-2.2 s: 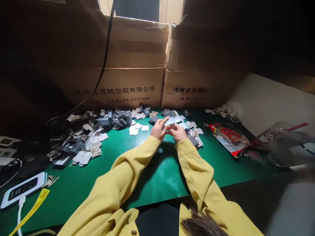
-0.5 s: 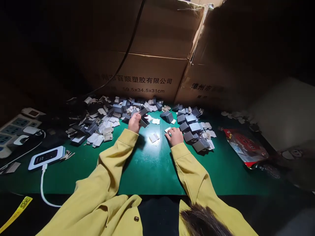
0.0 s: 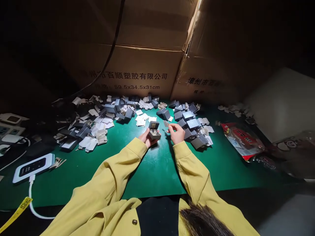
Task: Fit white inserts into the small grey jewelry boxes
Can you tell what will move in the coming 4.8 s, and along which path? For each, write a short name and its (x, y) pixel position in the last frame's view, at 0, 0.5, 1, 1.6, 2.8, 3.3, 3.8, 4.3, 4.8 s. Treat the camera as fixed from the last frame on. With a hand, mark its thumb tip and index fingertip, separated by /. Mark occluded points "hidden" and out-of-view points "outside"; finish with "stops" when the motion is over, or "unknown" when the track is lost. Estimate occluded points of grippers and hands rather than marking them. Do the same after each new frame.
flat white square insert: (166, 125) (157, 132) (156, 134) (156, 136) (155, 136) (155, 136) (154, 136) (154, 136) hidden
left hand: (149, 127)/(155, 129) (152, 130)/(158, 131) (153, 131)/(158, 132) (153, 130)/(158, 133) (152, 130)/(157, 132) (153, 131)/(157, 132) stops
right hand: (170, 125)/(168, 126) (157, 135)/(155, 138) (157, 137)/(156, 140) (159, 135)/(157, 136) (157, 133)/(157, 133) (156, 134)/(157, 136) (155, 135)/(157, 136) (156, 136)/(155, 134) (155, 135)/(156, 134)

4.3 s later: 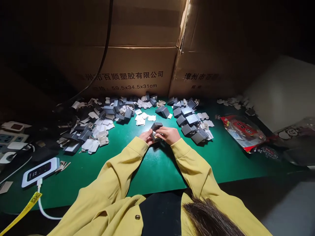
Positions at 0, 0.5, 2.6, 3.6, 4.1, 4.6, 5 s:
small grey jewelry box: (156, 130) (156, 131) (145, 128) (148, 129) stops
flat white square insert: (154, 134) hidden (156, 124) (150, 127) stops
left hand: (153, 128)/(156, 130) (154, 130)/(158, 131) (140, 125)/(147, 126) (145, 126)/(148, 128) stops
right hand: (155, 134)/(155, 132) (155, 133)/(156, 132) (158, 123)/(159, 121) (154, 127)/(153, 128) (154, 127)/(154, 129) (154, 128)/(152, 127) (154, 129)/(150, 125)

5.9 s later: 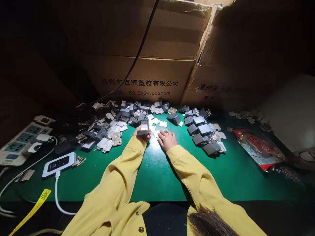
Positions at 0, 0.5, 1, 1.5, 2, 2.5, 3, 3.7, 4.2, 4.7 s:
small grey jewelry box: (143, 128) (145, 127) (144, 128) (155, 133) (153, 133) (157, 133) (160, 137) hidden hidden hidden
flat white square insert: (144, 125) (147, 124) (146, 125) (155, 131) (154, 132) hidden hidden hidden hidden hidden
white cardboard insert with folding flaps: hidden hidden (158, 116) (165, 134) (163, 135) (174, 132) (173, 132) (166, 136) stops
left hand: (141, 126)/(147, 127) (143, 125)/(150, 126) (142, 125)/(150, 126) (153, 130)/(159, 129) (151, 130)/(158, 129) (154, 133)/(154, 130) (159, 138)/(157, 130) (164, 140)/(164, 139) stops
right hand: (158, 139)/(157, 135) (155, 114)/(156, 112) (160, 115)/(159, 118) (167, 133)/(167, 134) (167, 136)/(164, 136) (175, 134)/(174, 131) (175, 133)/(174, 130) (171, 137)/(165, 134) stops

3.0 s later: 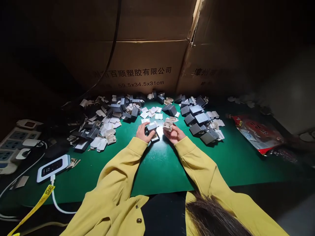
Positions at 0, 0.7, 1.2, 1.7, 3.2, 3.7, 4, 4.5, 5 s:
small grey jewelry box: (153, 132) hidden hidden hidden (154, 141) stops
white cardboard insert with folding flaps: (168, 125) (161, 130) (161, 130) (162, 131) (161, 133) (159, 132) (158, 133) stops
left hand: (154, 132)/(151, 124) (159, 134)/(159, 133) (158, 135)/(159, 132) (159, 136)/(160, 134) (156, 134)/(156, 122) (153, 132)/(155, 130) (153, 134)/(157, 128) (153, 133)/(156, 132) (154, 133)/(157, 131)
right hand: (170, 126)/(169, 122) (165, 131)/(160, 127) (163, 132)/(159, 127) (164, 131)/(160, 129) (164, 135)/(163, 130) (162, 138)/(160, 132) (162, 137)/(160, 134) (160, 138)/(157, 132) (162, 135)/(156, 134)

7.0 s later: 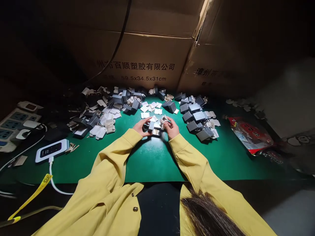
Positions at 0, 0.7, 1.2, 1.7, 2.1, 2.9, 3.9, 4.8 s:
left hand: (153, 133)/(152, 117) (158, 129)/(158, 130) (158, 130)/(159, 130) (158, 129)/(159, 129) (157, 129)/(159, 130) (158, 130)/(159, 132) (157, 130)/(158, 131) (156, 134)/(152, 116)
right hand: (162, 122)/(164, 117) (165, 122)/(160, 121) (166, 121)/(163, 120) (165, 122)/(163, 119) (165, 124)/(161, 120) (163, 124)/(159, 121) (161, 127)/(158, 123) (164, 124)/(166, 117)

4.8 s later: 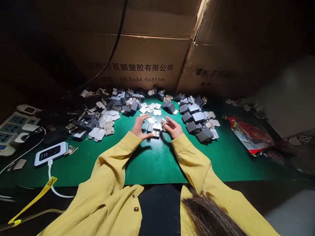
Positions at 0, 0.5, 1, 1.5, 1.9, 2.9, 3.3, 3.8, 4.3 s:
white cardboard insert with folding flaps: (164, 123) (156, 125) (157, 128) (157, 128) (155, 125) (161, 126) stops
left hand: (155, 136)/(151, 118) (153, 135)/(152, 123) (153, 135)/(153, 124) (153, 135)/(153, 124) (153, 135)/(153, 124) (159, 133)/(156, 125) (156, 131)/(156, 133) stops
right hand: (163, 126)/(165, 118) (156, 132)/(157, 120) (156, 134)/(155, 127) (155, 133)/(154, 125) (155, 131)/(156, 123) (164, 125)/(165, 120) (162, 127)/(162, 122) (161, 128)/(162, 123) (160, 129)/(160, 124)

